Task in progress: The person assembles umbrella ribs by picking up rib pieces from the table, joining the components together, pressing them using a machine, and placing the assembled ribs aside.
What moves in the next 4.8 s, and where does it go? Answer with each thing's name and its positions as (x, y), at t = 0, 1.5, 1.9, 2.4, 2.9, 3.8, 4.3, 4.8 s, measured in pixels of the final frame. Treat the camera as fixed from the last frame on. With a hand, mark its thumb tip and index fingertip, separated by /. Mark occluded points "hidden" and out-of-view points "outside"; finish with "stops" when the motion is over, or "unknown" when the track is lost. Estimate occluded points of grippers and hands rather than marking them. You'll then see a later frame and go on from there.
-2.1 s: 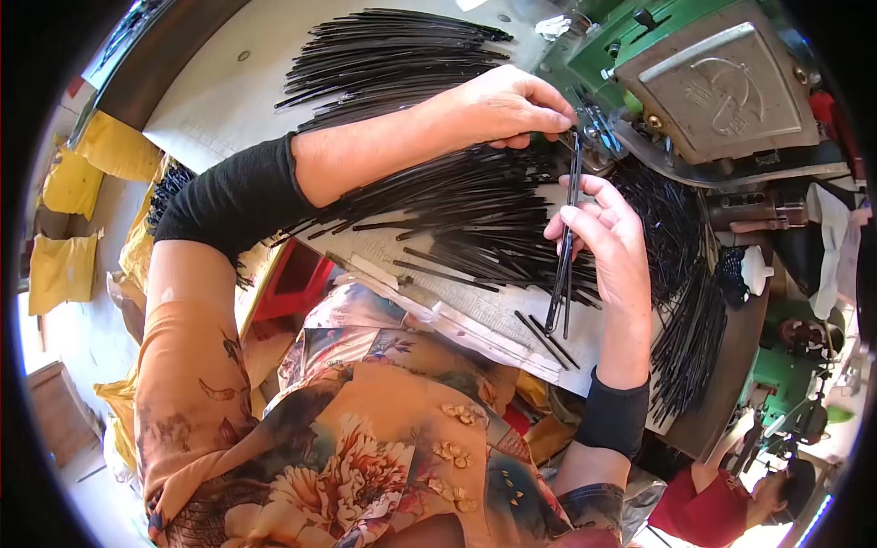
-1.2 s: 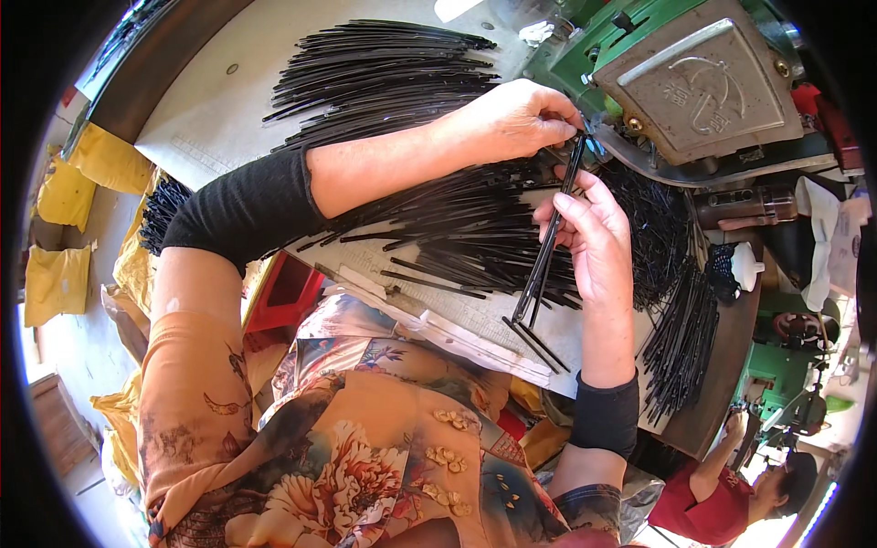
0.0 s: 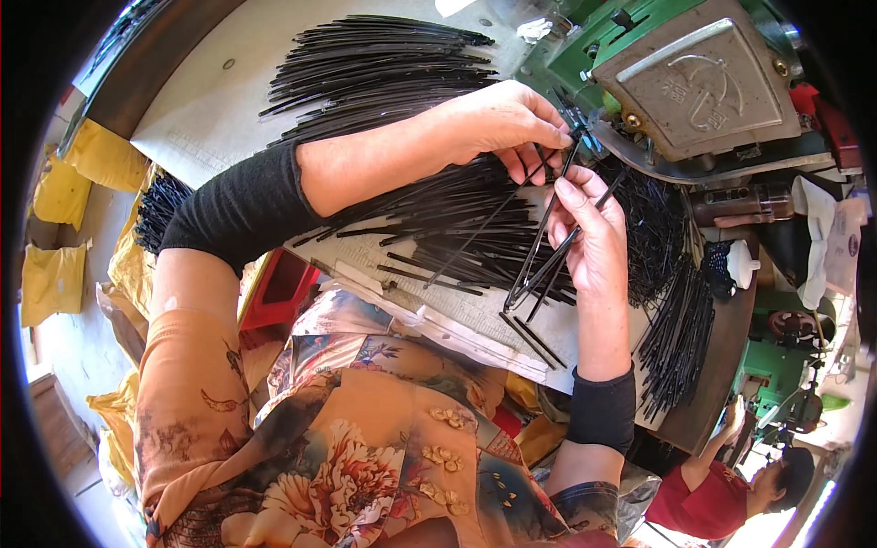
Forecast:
folding black umbrella rib assembly: (545, 240) (544, 236) (552, 239) (612, 263) hidden hidden hidden hidden
short black rib strut: hidden hidden hidden hidden hidden (561, 171) (542, 150) (537, 146)
left hand: (576, 143)/(567, 151) (575, 137)/(560, 153) (577, 136)/(561, 155) (573, 166)/(555, 172) (531, 181)/(522, 172) (538, 173)/(535, 163) (548, 153)/(537, 163) (552, 144)/(541, 159)
right hand: (565, 181)/(559, 175) (565, 171)/(560, 166) (571, 172)/(564, 170) (618, 222)/(605, 215) (680, 278)/(684, 266) (609, 215)/(615, 212) (581, 195)/(584, 186) (576, 185)/(568, 178)

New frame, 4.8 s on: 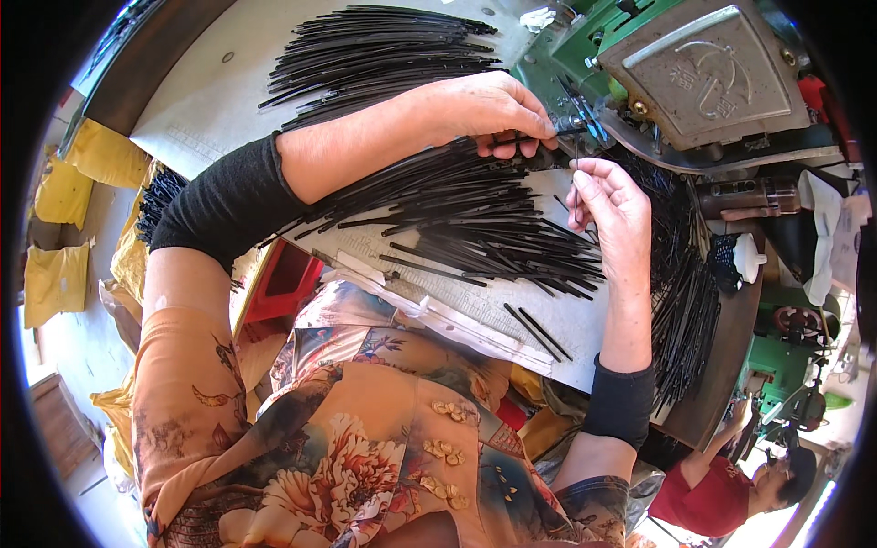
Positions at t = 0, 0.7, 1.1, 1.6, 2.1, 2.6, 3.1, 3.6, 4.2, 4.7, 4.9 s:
short black rib strut: (541, 134) (546, 121) (553, 131) (582, 187) (596, 225) (568, 239) (574, 238) (574, 235) (573, 230) (547, 184) (559, 180)
long black jointed umbrella rib: hidden hidden hidden hidden (510, 89) (539, 107) (558, 123) (559, 122) (495, 137) (509, 153) (501, 159)
left hand: (557, 133)/(546, 148) (562, 118)/(554, 133) (563, 127)/(557, 142) (518, 95)/(516, 91) (487, 87)/(483, 82) (522, 111)/(518, 95) (548, 131)/(538, 124) (548, 131)/(539, 120) (560, 136)/(547, 142) (549, 163)/(537, 159) (541, 164)/(533, 163)
right hand: (582, 175)/(573, 167) (589, 157)/(580, 151) (607, 159)/(601, 146) (638, 161)/(623, 149) (604, 160)/(591, 155) (563, 170)/(549, 166) (570, 165)/(556, 156) (573, 162)/(559, 154) (575, 159)/(554, 151) (544, 184)/(531, 179) (572, 172)/(560, 162)

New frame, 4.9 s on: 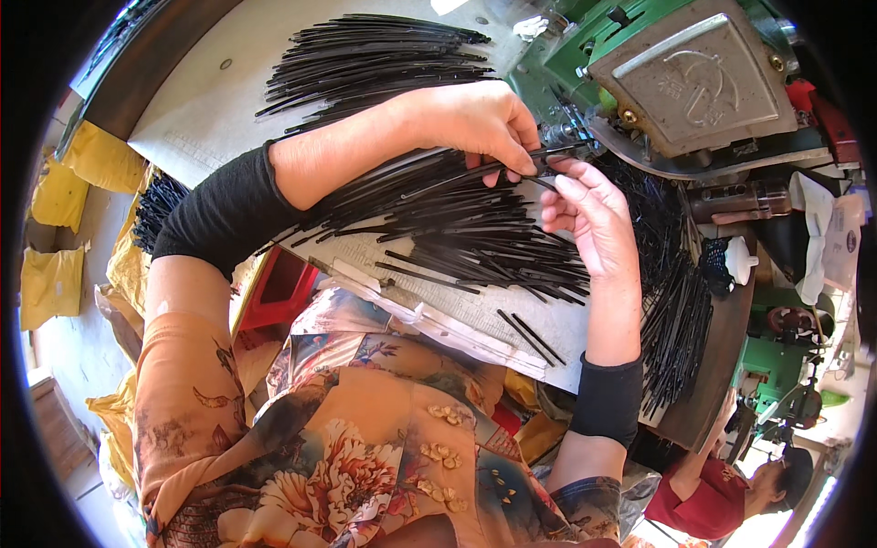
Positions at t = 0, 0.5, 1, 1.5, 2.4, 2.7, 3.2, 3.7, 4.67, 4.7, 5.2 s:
short black rib strut: (551, 186) (572, 176) (589, 150) (595, 144) hidden hidden hidden hidden hidden hidden hidden
long black jointed umbrella rib: (493, 167) (508, 169) (552, 129) (569, 126) (573, 165) (570, 180) (555, 210) (548, 220) stops
left hand: (533, 171)/(525, 170) (546, 177)/(534, 179) (550, 126)/(539, 138) (562, 120)/(551, 129) (548, 142)/(534, 149) (544, 151)/(518, 149) (474, 128)/(470, 117) (482, 127)/(480, 116) (539, 147)/(535, 144) (538, 146)/(535, 143) (541, 123)/(552, 127)
right hand: (563, 179)/(551, 169) (591, 171)/(570, 161) (624, 166)/(612, 154) (629, 164)/(618, 152) (605, 167)/(605, 159) (568, 191)/(570, 176) (553, 209)/(543, 187) (549, 216)/(536, 188) (541, 217)/(539, 181) stops

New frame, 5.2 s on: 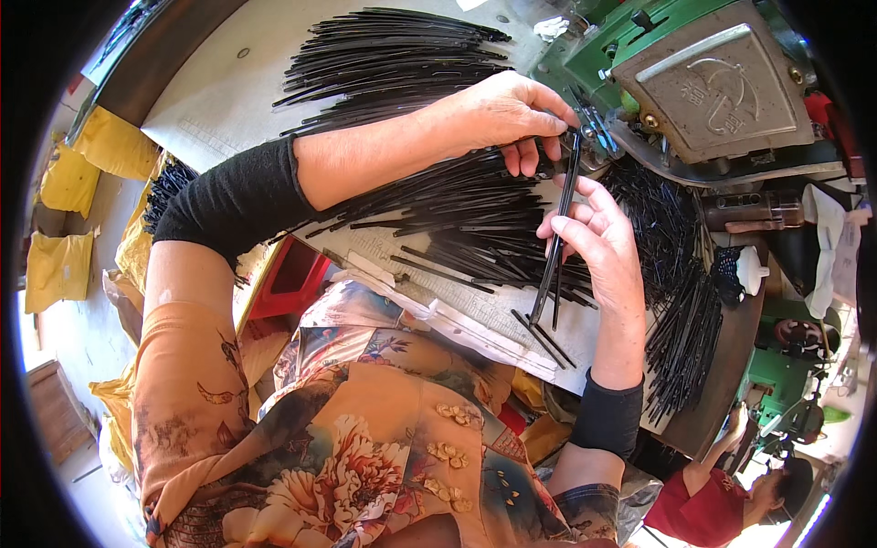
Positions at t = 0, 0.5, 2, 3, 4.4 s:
left hand: (562, 125)/(573, 129) (580, 125)/(590, 126) (587, 130)/(563, 141) (594, 138)/(583, 150) (596, 134)/(576, 149)
right hand: (561, 217)/(559, 181) (575, 205)/(574, 173) (579, 198)/(571, 189) (583, 180)/(577, 171) (586, 166)/(576, 163)

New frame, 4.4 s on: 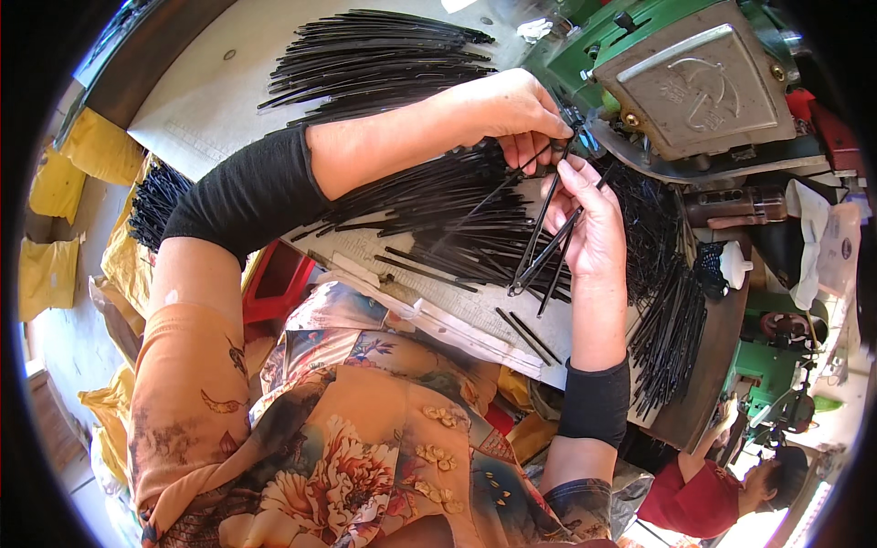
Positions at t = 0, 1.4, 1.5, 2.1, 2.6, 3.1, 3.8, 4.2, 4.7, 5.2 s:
short black rib strut: hidden hidden hidden (577, 225) (554, 207) (554, 179) (563, 174) (565, 174) (557, 175) (534, 143)
thin black wire link: hidden hidden hidden hidden hidden hidden hidden (581, 229) (567, 225) (571, 205)
left hand: (576, 134)/(556, 150) (556, 214)/(545, 206) (556, 223)/(546, 209) (545, 215)/(540, 208) (535, 192)/(542, 190) (542, 177)/(556, 177) (538, 182)/(542, 172) (544, 188)/(542, 175) (537, 179)/(534, 169) (497, 152)/(494, 146)
right hand: (567, 166)/(557, 163) (660, 263)/(665, 251) (636, 250)/(640, 240) (593, 232)/(593, 228) (597, 231)/(599, 225) (605, 204)/(606, 197) (597, 249)/(597, 245) (585, 222)/(582, 219) (570, 215)/(564, 213) unknown

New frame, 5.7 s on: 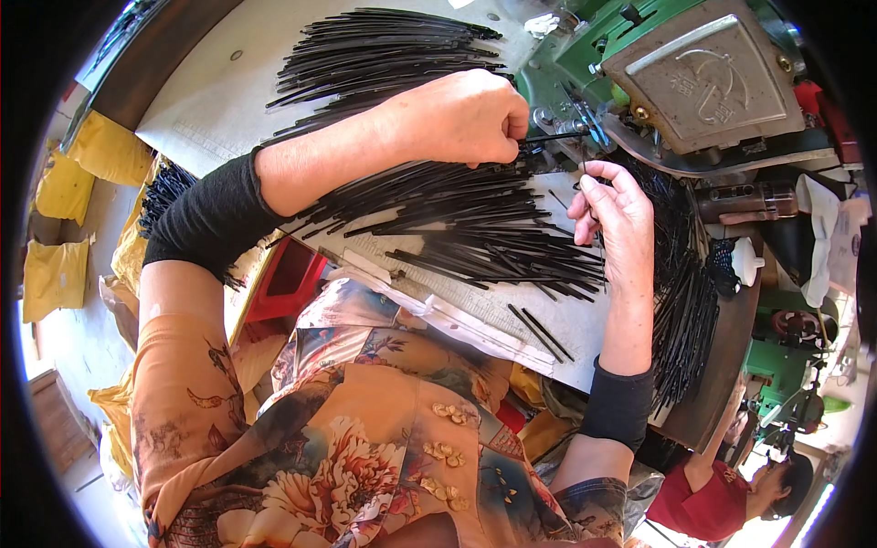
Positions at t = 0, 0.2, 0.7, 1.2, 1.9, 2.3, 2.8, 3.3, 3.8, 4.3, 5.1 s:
short black rib strut: (545, 138) (546, 134) (555, 138) (553, 133) (552, 126) (552, 122) (554, 126) (582, 156) (603, 181) (599, 213) (577, 229)
right hand: (589, 180)/(583, 172) (589, 180)/(582, 172) (595, 172)/(587, 164) (594, 173)/(586, 166) (593, 167)/(587, 159) (592, 165)/(585, 158) (593, 168)/(584, 162) (647, 178)/(642, 165) (646, 173)/(628, 161) (639, 170)/(623, 158) (607, 173)/(587, 170)

